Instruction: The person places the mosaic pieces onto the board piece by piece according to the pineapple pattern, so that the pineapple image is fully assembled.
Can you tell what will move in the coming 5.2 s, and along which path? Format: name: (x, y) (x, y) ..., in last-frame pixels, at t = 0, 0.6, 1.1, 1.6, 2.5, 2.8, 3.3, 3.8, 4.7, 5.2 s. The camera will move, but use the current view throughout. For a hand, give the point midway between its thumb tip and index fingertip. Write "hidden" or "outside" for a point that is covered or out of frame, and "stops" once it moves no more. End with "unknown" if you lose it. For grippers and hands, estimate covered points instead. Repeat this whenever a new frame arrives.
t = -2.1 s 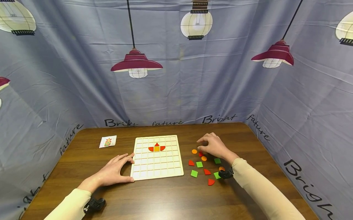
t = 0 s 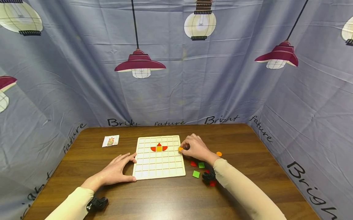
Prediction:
orange round mosaic piece: (180, 149) (160, 152) stops
right hand: (184, 151) (164, 154) (163, 154) (169, 151) (207, 152) (208, 155) (207, 153) (207, 152) (211, 153) (210, 154)

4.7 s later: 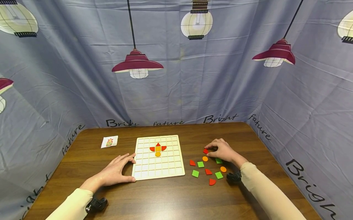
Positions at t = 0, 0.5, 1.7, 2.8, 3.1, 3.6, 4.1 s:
red quarter-circle mosaic piece: (206, 151) (205, 151) (165, 153) stops
right hand: (209, 153) (208, 153) (169, 154) (172, 151) (184, 145) (195, 159) (195, 163)

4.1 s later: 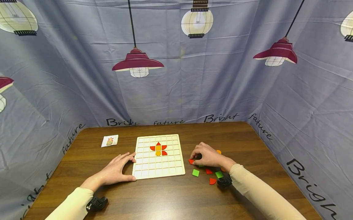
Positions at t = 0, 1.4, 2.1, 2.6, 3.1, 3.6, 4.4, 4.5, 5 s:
red quarter-circle mosaic piece: (191, 161) (190, 157) (190, 157) (183, 149) (157, 152) (153, 153) stops
right hand: (195, 162) (195, 158) (195, 158) (188, 150) (163, 153) (158, 154) (156, 154) (156, 154) (178, 143)

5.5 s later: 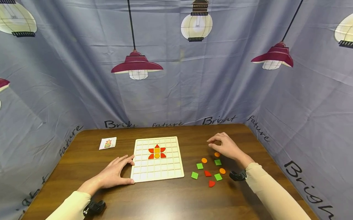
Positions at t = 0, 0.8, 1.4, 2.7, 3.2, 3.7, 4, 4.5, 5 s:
green square mosaic piece: (218, 162) (218, 162) (217, 162) (211, 157) (178, 156) (162, 160) (159, 161) stops
right hand: (211, 144) (222, 163) (223, 163) (217, 159) (184, 157) (167, 160) (165, 161) stops

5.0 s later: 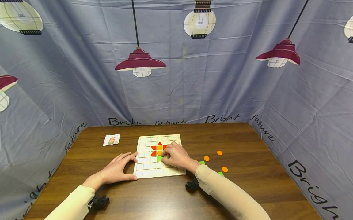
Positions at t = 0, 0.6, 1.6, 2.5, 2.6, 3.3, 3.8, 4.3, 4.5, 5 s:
orange round mosaic piece: (220, 153) (220, 153) (219, 153) (220, 152) (219, 152) (219, 153) (213, 151) (185, 151) (176, 154) (167, 157)
right hand: (165, 159) (188, 146) (222, 152) (223, 154) (223, 154) (223, 154) (217, 153) (188, 153) (180, 155) (171, 159)

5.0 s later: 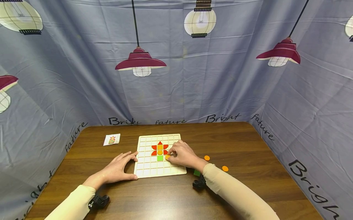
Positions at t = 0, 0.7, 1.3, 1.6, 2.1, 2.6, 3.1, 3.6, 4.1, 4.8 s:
orange round mosaic piece: (207, 158) (207, 158) (207, 158) (207, 158) (207, 158) (207, 158) (207, 158) (206, 158) (206, 157) (178, 153)
right hand: (171, 158) (170, 159) (180, 149) (197, 144) (209, 155) (210, 159) (210, 159) (210, 159) (209, 159) (182, 154)

